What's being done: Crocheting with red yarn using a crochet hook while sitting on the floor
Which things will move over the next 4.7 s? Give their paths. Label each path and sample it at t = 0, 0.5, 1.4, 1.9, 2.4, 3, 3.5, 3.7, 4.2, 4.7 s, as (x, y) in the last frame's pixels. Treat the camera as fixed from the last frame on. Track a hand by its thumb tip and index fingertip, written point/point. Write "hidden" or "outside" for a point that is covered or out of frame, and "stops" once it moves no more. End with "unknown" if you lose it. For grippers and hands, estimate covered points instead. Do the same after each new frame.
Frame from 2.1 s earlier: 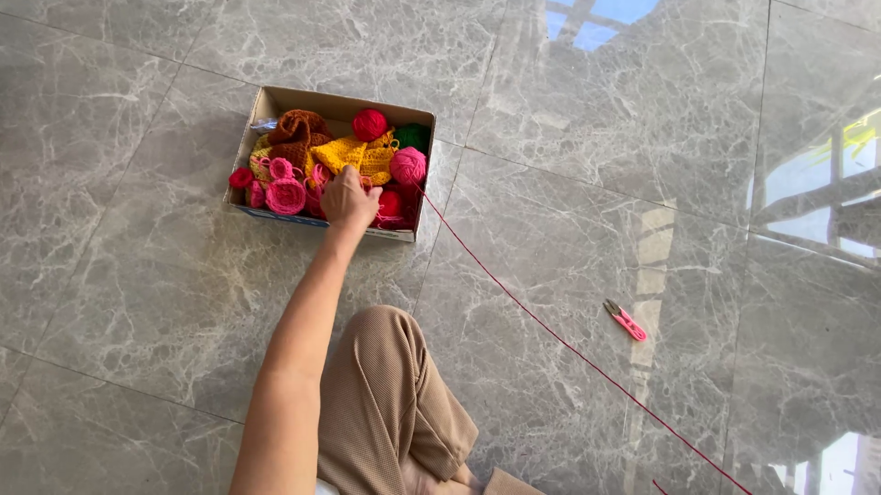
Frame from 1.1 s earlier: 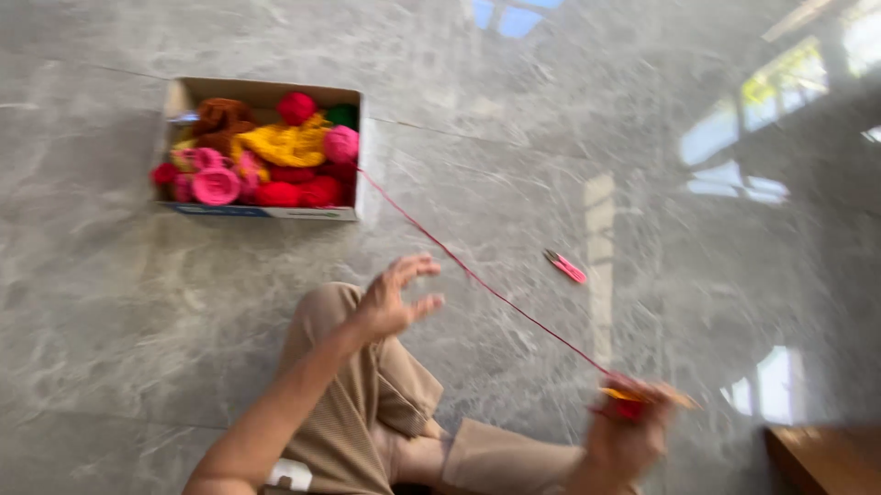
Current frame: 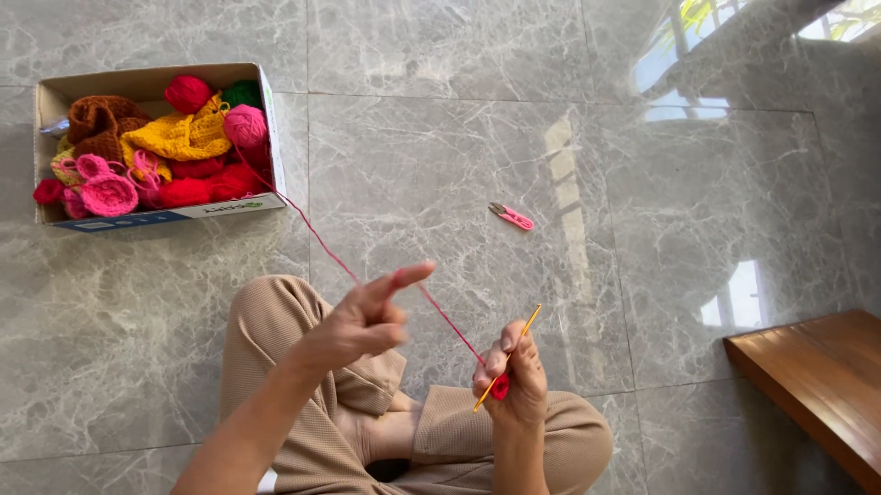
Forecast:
orange crochet hook: (507, 357) (501, 353) (482, 370) (504, 348) (508, 350) (526, 362) (529, 392) (524, 407) (491, 415) (495, 386)
small red crochet piece with trailing yarn: (498, 386) (467, 354) (470, 358) (456, 362) (453, 367) (454, 374) (455, 364) (462, 356) (467, 342) (466, 344)
left hand: (413, 337)/(421, 286) (457, 379)/(434, 266) (461, 359)/(445, 283) (447, 369)/(453, 293) (445, 367)/(451, 307) (446, 381)/(453, 332) (448, 371)/(444, 335) (458, 365)/(445, 326) (461, 351)/(444, 316) (458, 356)/(439, 281)
right hand: (530, 343)/(515, 345) (510, 358)/(499, 346) (485, 383)/(477, 381) (526, 353)/(505, 342) (530, 355)/(508, 345) (544, 367)/(523, 356) (533, 391)/(521, 382) (528, 421)/(521, 398) (489, 424)/(498, 415) (493, 397)/(491, 388)

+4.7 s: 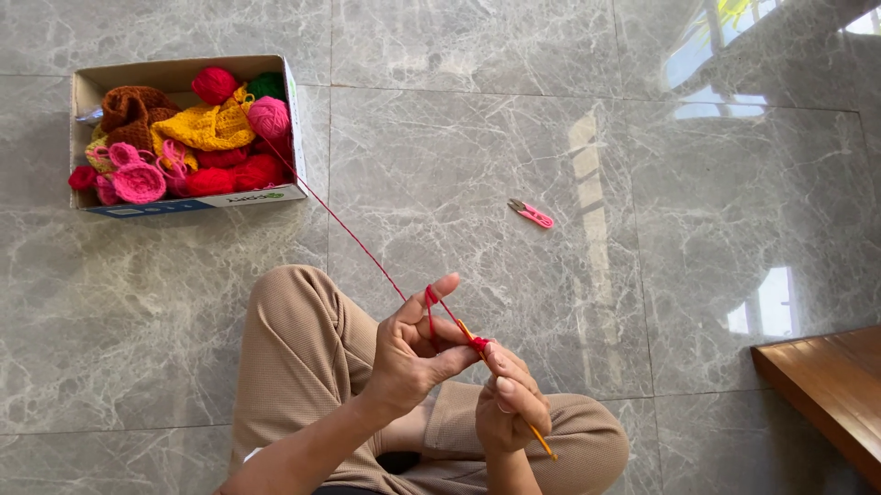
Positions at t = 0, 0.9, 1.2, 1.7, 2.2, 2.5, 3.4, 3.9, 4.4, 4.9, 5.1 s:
orange crochet hook: (507, 389) (542, 363) (520, 371) (527, 375) (492, 371) (515, 372) (543, 391) (546, 406) (538, 381) (515, 385) (516, 385)
small red crochet piece with trailing yarn: (479, 345) (472, 357) (487, 359) (487, 361) (478, 356) (479, 361) (470, 372) (463, 374) (475, 369) (475, 376) (483, 375)
left hand: (471, 357)/(453, 280) (460, 360)/(477, 329) (478, 369)/(489, 324) (473, 367)/(482, 308) (471, 356)/(467, 287) (470, 361)/(476, 327) (457, 374)/(441, 259) (451, 374)/(446, 260) (465, 376)/(463, 281) (465, 369)/(469, 295) (478, 373)/(449, 281)
right hand: (505, 400)/(503, 391) (564, 374)/(547, 359) (526, 382)/(518, 364) (530, 383)/(523, 370) (481, 369)/(480, 369) (514, 381)/(511, 368) (550, 401)/(537, 382) (551, 416)/(543, 396) (551, 396)/(537, 375) (518, 396)/(513, 379) (516, 389)/(513, 377)

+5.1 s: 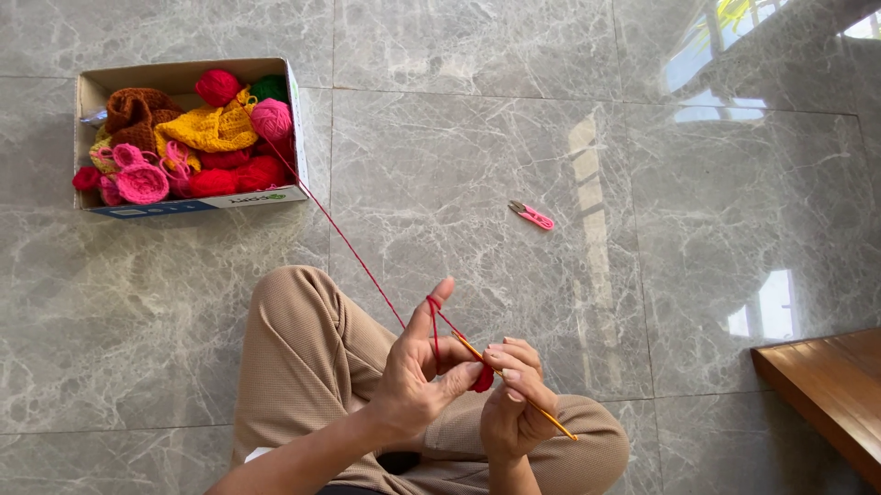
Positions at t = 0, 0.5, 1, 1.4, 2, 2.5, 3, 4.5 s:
orange crochet hook: (515, 386) (508, 382) (534, 401) (537, 396) (518, 380) (502, 397) (528, 367) (551, 407)
small red crochet piece with trailing yarn: (482, 377) (474, 371) (453, 369) (443, 366) (478, 355) (468, 351) (482, 359) (478, 354)
left hand: (477, 374)/(448, 283) (463, 372)/(468, 276) (439, 367)/(470, 286) (433, 363)/(476, 308) (466, 363)/(482, 305) (467, 365)/(474, 308) (469, 359)/(479, 306) (485, 371)/(478, 331)
right hand: (515, 391)/(512, 379) (506, 396)/(500, 384) (539, 413)/(529, 394) (556, 407)/(543, 391) (524, 389)/(517, 377) (496, 383)/(496, 380) (550, 380)/(536, 363) (563, 418)/(553, 398)

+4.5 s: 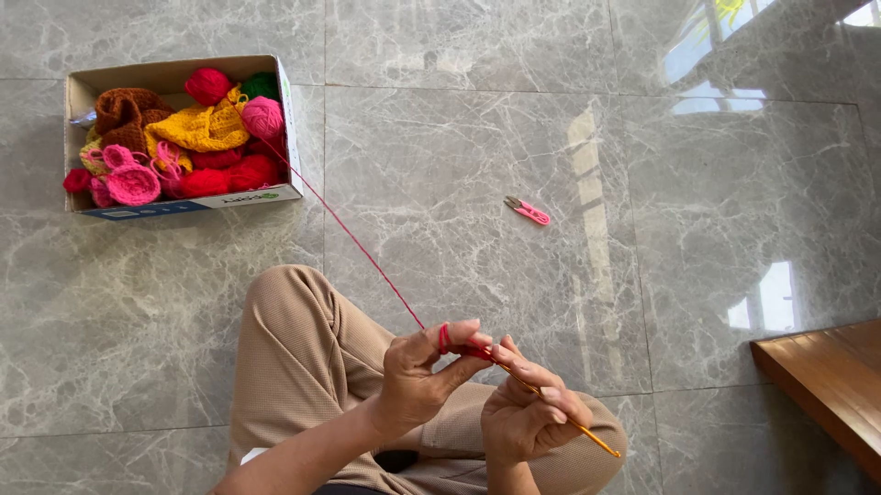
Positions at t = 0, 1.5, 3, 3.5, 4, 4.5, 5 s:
orange crochet hook: (551, 404) (557, 371) (541, 419) (513, 420) (549, 405) (539, 424) (560, 410)
left hand: (484, 369)/(476, 329) (479, 374)/(470, 304) (473, 364)/(460, 342) (474, 365)/(458, 322) (470, 361)/(461, 337) (476, 361)/(474, 349) (479, 369)/(473, 351)
right hand: (563, 415)/(552, 395) (572, 385)/(551, 366) (541, 428)/(532, 407) (514, 434)/(512, 413) (556, 415)/(544, 394) (538, 435)/(532, 413) (565, 415)/(553, 396)

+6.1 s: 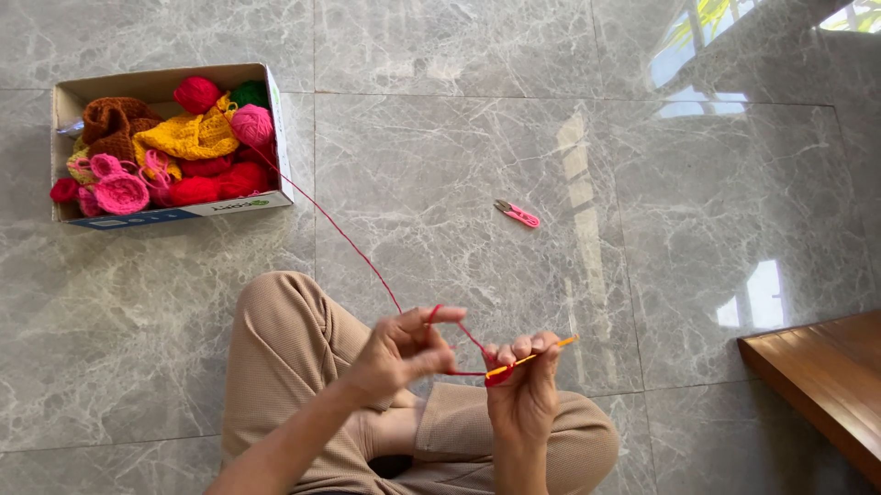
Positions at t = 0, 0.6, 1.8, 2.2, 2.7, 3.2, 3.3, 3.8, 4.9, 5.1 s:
orange crochet hook: (530, 356) (612, 364) (572, 362) (518, 341) (524, 343) (514, 346) (504, 349) (517, 396) (513, 363) (529, 375)
small red crochet piece with trailing yarn: (497, 375) (611, 396) (549, 381) (502, 364) (511, 372) (496, 373) (485, 374) (466, 358) (461, 355) (459, 358)
left hand: (449, 362)/(456, 313) (292, 294)/(290, 319) (145, 283)/(147, 236) (447, 383)/(470, 336) (420, 347)/(383, 360) (410, 331)/(405, 346) (423, 329)/(448, 292) (461, 366)/(433, 274) (454, 360)/(436, 294) (454, 369)/(419, 290)
right hand: (559, 356)/(540, 351) (627, 358)/(632, 349) (588, 363)/(581, 352) (540, 339)/(523, 336) (546, 338)/(527, 337) (534, 342)/(517, 341) (528, 344)/(508, 342) (511, 401)/(505, 384) (529, 373)/(513, 360) (540, 383)/(521, 369)

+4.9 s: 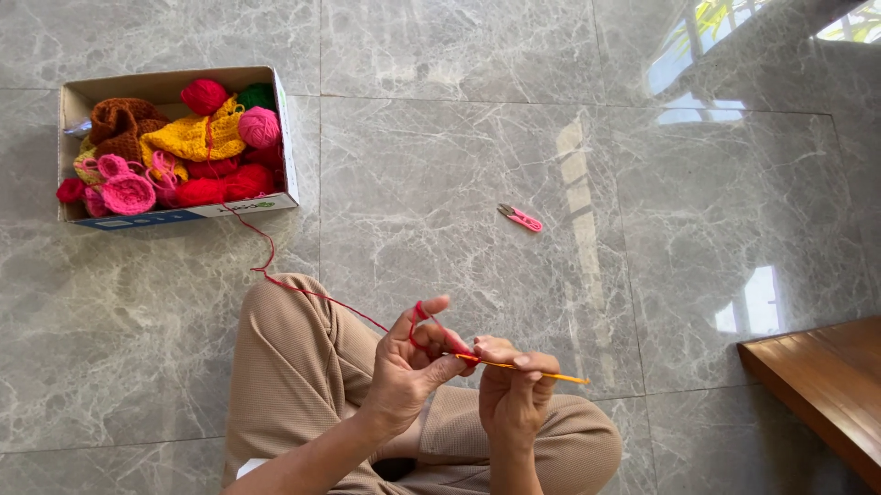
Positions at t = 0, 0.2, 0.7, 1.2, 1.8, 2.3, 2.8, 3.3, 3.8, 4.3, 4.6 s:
orange crochet hook: (520, 368) (536, 381) (520, 379) (549, 392) (550, 395) (549, 392) (547, 407) (545, 435) (509, 392) (544, 403) (535, 377)
small red crochet piece with trailing yarn: (468, 360) (466, 363) (480, 376) (474, 378) (468, 376) (470, 375) (480, 374) (482, 373) (484, 373) (469, 370) (463, 370)
left hand: (461, 365)/(443, 298) (461, 374)/(428, 295) (471, 383)/(448, 308) (470, 389)/(448, 326) (462, 386)/(454, 342) (467, 384)/(457, 368) (477, 383)/(465, 368) (478, 384)/(466, 362) (476, 385)/(431, 283) (458, 379)/(440, 286) (453, 377)/(455, 309)
right hand: (536, 379)/(520, 366) (547, 389)/(528, 375) (532, 388)/(514, 379) (557, 396)/(536, 385) (543, 404)/(526, 391) (542, 398)/(527, 385) (549, 415)/(537, 397) (533, 430)/(528, 416) (502, 395)/(498, 389) (538, 402)/(532, 392) (547, 385)/(532, 372)

